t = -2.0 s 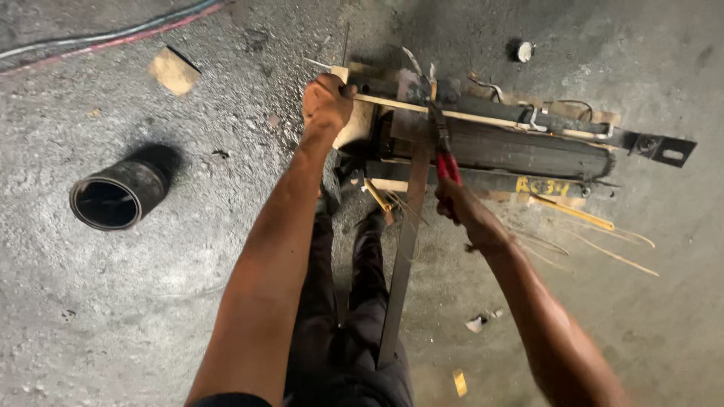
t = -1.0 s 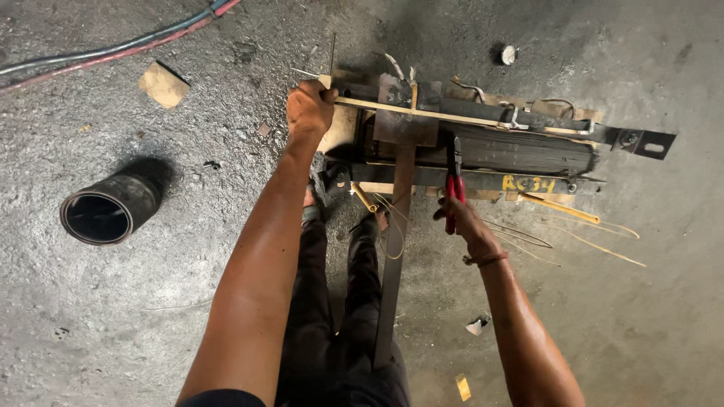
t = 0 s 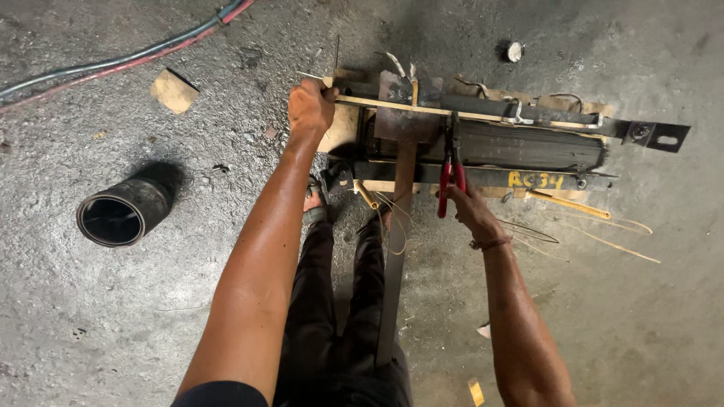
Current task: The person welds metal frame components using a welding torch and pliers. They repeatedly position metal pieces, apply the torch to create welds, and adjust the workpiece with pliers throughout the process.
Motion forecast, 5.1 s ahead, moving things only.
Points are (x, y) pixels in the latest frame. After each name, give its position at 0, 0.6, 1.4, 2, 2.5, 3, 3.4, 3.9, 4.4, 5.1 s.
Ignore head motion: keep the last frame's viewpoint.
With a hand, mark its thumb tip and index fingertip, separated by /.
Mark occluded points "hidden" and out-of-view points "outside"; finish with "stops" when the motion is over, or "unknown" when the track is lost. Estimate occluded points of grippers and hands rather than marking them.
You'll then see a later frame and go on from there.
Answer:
red-handled pliers: (452, 164) (449, 159) (451, 159) (442, 161) (445, 161) (449, 156) (472, 212) (304, 224) (316, 154) (318, 156)
left hand: (337, 88)/(323, 90) (335, 90)/(328, 98) (336, 78)/(321, 83) (280, 164)/(277, 166) (325, 93)/(327, 97) (327, 84)/(327, 84) (328, 82)/(326, 87) (333, 92)/(330, 94) (327, 96)/(325, 98) (322, 186)/(308, 178)
right hand: (450, 188)/(451, 172) (439, 180)/(437, 189) (438, 182)/(436, 193) (433, 186)/(430, 200) (432, 184)/(430, 196) (438, 180)/(434, 191) (461, 250)/(457, 231) (292, 260)/(285, 256) (292, 174)/(291, 178) (300, 179)/(298, 166)

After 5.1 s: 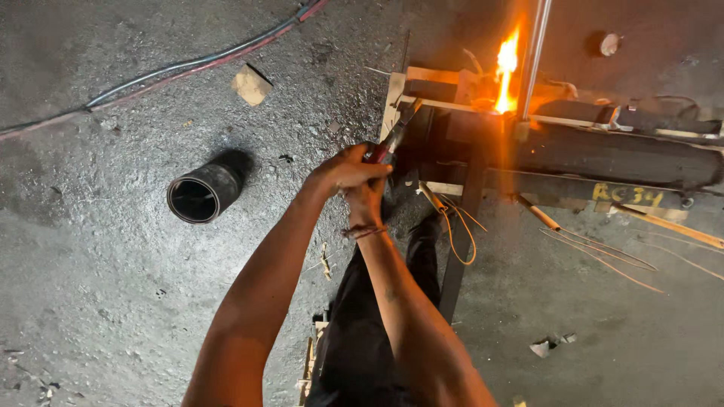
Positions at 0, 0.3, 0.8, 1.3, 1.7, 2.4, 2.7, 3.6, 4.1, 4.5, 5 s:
red-handled pliers: (387, 145) (385, 145) (382, 149) (372, 153) (367, 158) (355, 192) (409, 285) (627, 227) (598, 133) (570, 125) (567, 125)
long flat metal bar with square plate: (468, 210) (468, 210) (463, 222) (452, 222) (452, 224) (473, 233) stops
left hand: (390, 172)/(376, 165) (383, 166)/(375, 160) (375, 164)/(364, 167) (367, 171)/(363, 167) (365, 174)/(362, 167) (358, 206)/(354, 205) (409, 319)/(417, 300) (439, 197)/(443, 195) (426, 116)/(422, 116) (423, 112)/(419, 115) (421, 110)/(417, 116)
right hand: (368, 166)/(367, 155) (343, 218)/(353, 209) (413, 339)/(425, 335) (415, 339)/(415, 335) (414, 341)/(416, 334) (456, 339)/(490, 329) (491, 329)/(496, 276) outside/(718, 259) (702, 106)/(673, 131) (624, 101)/(602, 115) (621, 102)/(603, 119)

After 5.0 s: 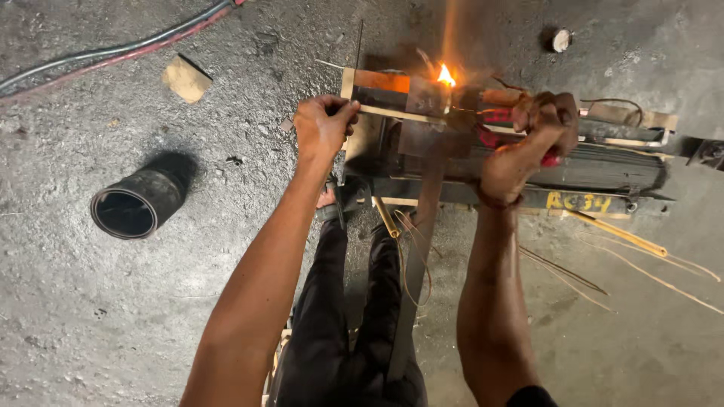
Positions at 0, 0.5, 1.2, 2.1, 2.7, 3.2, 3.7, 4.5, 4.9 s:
red-handled pliers: (498, 124) (496, 119) (435, 303) (320, 174) (326, 163) (325, 150) (315, 151) (309, 146) (312, 144)
long flat metal bar with square plate: (423, 226) (423, 226) (423, 226) (402, 214) (397, 212) (399, 212) (384, 218) (379, 217) (375, 225)
left hand: (354, 104)/(351, 110) (351, 102)/(348, 107) (312, 190)/(331, 210) (323, 205)/(306, 201) (334, 191)/(318, 184) (331, 181)/(316, 167) (327, 169)/(308, 166) (317, 164)/(296, 163) (318, 166)/(298, 171)
right hand: (549, 100)/(533, 118) (546, 104)/(532, 115) (381, 327)/(416, 322) (367, 344)/(389, 335) (367, 343)/(386, 335) (376, 352)/(369, 331) (378, 332)/(375, 328) (370, 332)/(368, 331) (365, 330)/(368, 327)

